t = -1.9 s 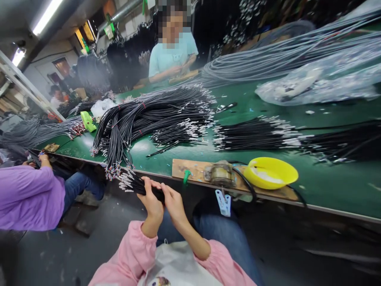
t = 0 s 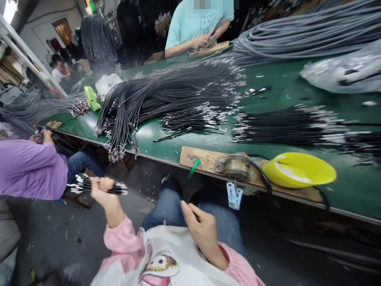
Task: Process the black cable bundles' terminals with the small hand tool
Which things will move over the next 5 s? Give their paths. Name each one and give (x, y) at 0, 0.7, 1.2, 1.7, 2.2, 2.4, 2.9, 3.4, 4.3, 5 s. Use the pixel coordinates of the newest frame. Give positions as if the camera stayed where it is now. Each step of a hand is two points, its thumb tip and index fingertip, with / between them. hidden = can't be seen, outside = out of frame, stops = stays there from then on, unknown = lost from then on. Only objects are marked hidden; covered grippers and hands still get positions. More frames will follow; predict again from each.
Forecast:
bundle of short black cables: (100, 186) (140, 187) (133, 182) (144, 188) (133, 184) (142, 186) (133, 185) (141, 190) (150, 193) (141, 188)
small black hand tool with gray tip: (195, 214) (173, 200) (187, 208) (174, 205) (185, 221) (181, 214) (181, 216) (169, 214) hidden (181, 217)
left hand: (102, 172)/(108, 187) (133, 175)/(137, 182) (124, 171)/(127, 175) (135, 175)/(137, 178) (128, 173)/(130, 175) (132, 172)/(135, 174) (127, 175)/(129, 178) (132, 177)/(133, 179) (147, 181)/(144, 179) (135, 175)/(133, 172)
right hand: (177, 202)/(188, 218) (169, 192)/(171, 206) (184, 197)/(185, 213) (159, 202)/(158, 202) (178, 209)/(186, 222) (178, 203)/(178, 218) (176, 206)/(184, 223) (168, 211)/(176, 228) (164, 203)/(166, 213) (181, 207)/(183, 223)

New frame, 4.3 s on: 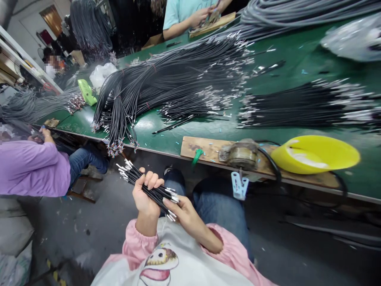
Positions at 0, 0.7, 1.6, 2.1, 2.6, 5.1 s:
bundle of short black cables: (149, 188) (139, 183) (146, 188) (148, 187) (152, 186) hidden
left hand: (145, 176)/(142, 174) (133, 171)/(130, 168) (143, 173)/(143, 172) (142, 170)/(148, 170) (148, 170)/(155, 170) (164, 96)/(162, 91)
right hand: (163, 198)/(166, 208) (180, 201)/(184, 216) (169, 202)/(180, 217) (177, 196)/(182, 214) (168, 199)/(182, 216) unknown

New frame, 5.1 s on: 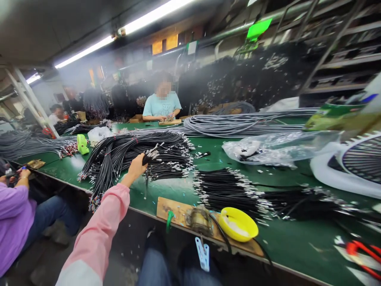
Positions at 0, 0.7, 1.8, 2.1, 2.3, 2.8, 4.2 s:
bundle of short black cables: (146, 160) (125, 182) (132, 175) (131, 178) (132, 179) (132, 183) (128, 204)
left hand: (146, 163)/(146, 159) (136, 184)/(127, 180) (143, 175)/(135, 170) unknown

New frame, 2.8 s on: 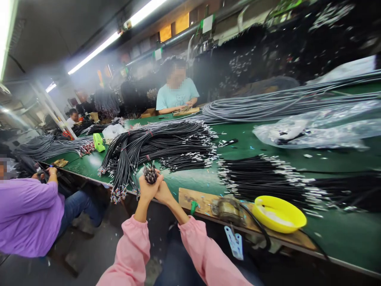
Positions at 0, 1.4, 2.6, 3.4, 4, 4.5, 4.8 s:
bundle of short black cables: (151, 175) (149, 193) (153, 203) (186, 212) (171, 220) (159, 239) (167, 235)
left hand: (161, 177)/(159, 174) (153, 182)/(145, 182) (148, 187)/(148, 202) (207, 210)/(191, 217) (155, 188)/(160, 204) (144, 225)/(157, 234) (144, 203)/(150, 218)

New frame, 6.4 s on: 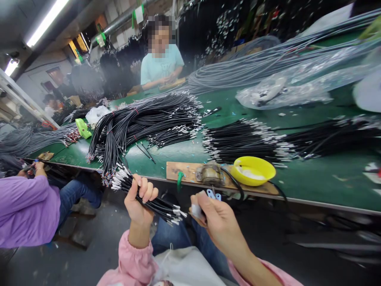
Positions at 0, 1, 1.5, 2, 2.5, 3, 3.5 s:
bundle of short black cables: (148, 198) (135, 193) (141, 192) (146, 193) (143, 194) (149, 194) (150, 188)
small black hand tool with gray tip: (199, 212) (211, 221) (172, 209) (178, 214) (178, 210) (178, 211) (200, 221)
left hand: (137, 179)/(138, 188) (123, 176)/(124, 185) (136, 175)/(138, 183) (135, 176)/(139, 186) (129, 176)/(133, 182) (131, 176)/(136, 180) (136, 172)/(137, 175)
right hand: (196, 192)/(197, 216) (207, 206)/(203, 219) (172, 213)/(165, 204) (173, 213)/(171, 213) (176, 212)/(172, 203) (180, 214)/(171, 211) (193, 205)/(190, 217)

